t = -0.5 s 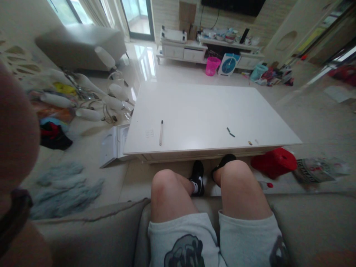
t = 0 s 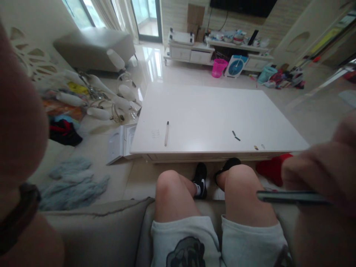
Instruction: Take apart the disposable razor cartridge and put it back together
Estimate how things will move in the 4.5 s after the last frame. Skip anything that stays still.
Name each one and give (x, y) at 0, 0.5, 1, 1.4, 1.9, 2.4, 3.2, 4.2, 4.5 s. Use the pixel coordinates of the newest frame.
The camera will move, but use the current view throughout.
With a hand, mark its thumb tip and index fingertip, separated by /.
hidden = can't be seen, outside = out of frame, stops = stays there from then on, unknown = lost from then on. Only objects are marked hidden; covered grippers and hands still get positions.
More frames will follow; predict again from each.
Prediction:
gray and black razor handle: hidden (193, 140) (179, 142) (179, 151) (176, 140) (181, 137) stops
dark green razor cartridge piece: hidden (191, 124) (181, 127) (181, 132) (181, 129) (185, 129) stops

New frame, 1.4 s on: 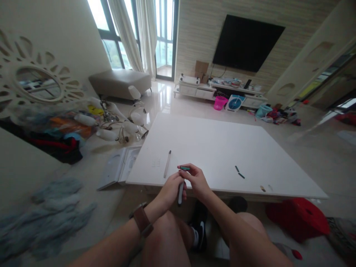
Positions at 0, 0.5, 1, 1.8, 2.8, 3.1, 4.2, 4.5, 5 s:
gray and black razor handle: (181, 191) (178, 179) (184, 177) (186, 176) (186, 176) (186, 176) (186, 177) (189, 179) (190, 178)
dark green razor cartridge piece: (185, 169) (184, 167) (189, 168) (194, 170) (193, 169) (193, 170) (190, 176) (189, 175) (184, 174)
left hand: (186, 177)/(187, 179) (179, 168)/(184, 178) (187, 172)/(187, 181) (189, 174)/(188, 183) (189, 173)/(188, 183) (188, 173)/(188, 183) (187, 174)/(188, 182) (190, 177)/(190, 187) (191, 178)/(191, 188)
right hand: (180, 172)/(180, 169) (186, 169)/(185, 162) (190, 166)/(190, 168) (191, 168)/(192, 170) (190, 168)/(192, 169) (190, 168)/(191, 169) (189, 168)/(192, 169) (188, 168)/(191, 170) (186, 168)/(187, 168)

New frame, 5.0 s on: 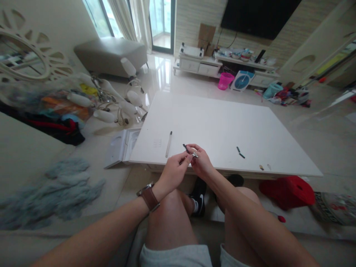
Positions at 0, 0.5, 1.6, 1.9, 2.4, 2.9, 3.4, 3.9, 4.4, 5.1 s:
gray and black razor handle: (191, 156) (191, 158) (190, 161) (190, 161) (189, 160) (190, 160) (191, 160) (190, 159) (178, 148) (183, 151)
dark green razor cartridge piece: (186, 148) (190, 147) (237, 150) stops
left hand: (193, 156)/(192, 166) (193, 155)/(194, 165) (195, 158)/(196, 168) (195, 158)/(196, 169) (194, 157)/(196, 167) (195, 157)/(197, 166) (194, 157)/(196, 166) (193, 156)/(193, 168) (182, 149)/(185, 155) (183, 157)/(187, 159)
right hand: (187, 147)/(188, 147) (190, 146)/(191, 147) (238, 151)/(237, 151) (235, 150)/(234, 150) (183, 149)/(181, 143) unknown

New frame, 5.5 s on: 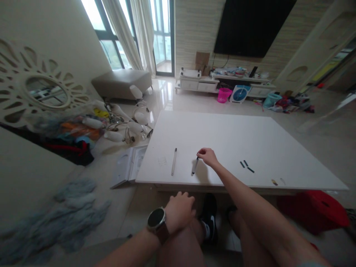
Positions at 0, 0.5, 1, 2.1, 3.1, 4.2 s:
clear plastic razor cover: (162, 162) (162, 162) (162, 162) (166, 170) hidden (198, 169)
left hand: (195, 211)/(194, 209) (189, 215)/(189, 214) stops
right hand: (197, 155)/(198, 155) (194, 156)/(192, 155) (168, 181)/(163, 175) (171, 176)/(170, 178) unknown

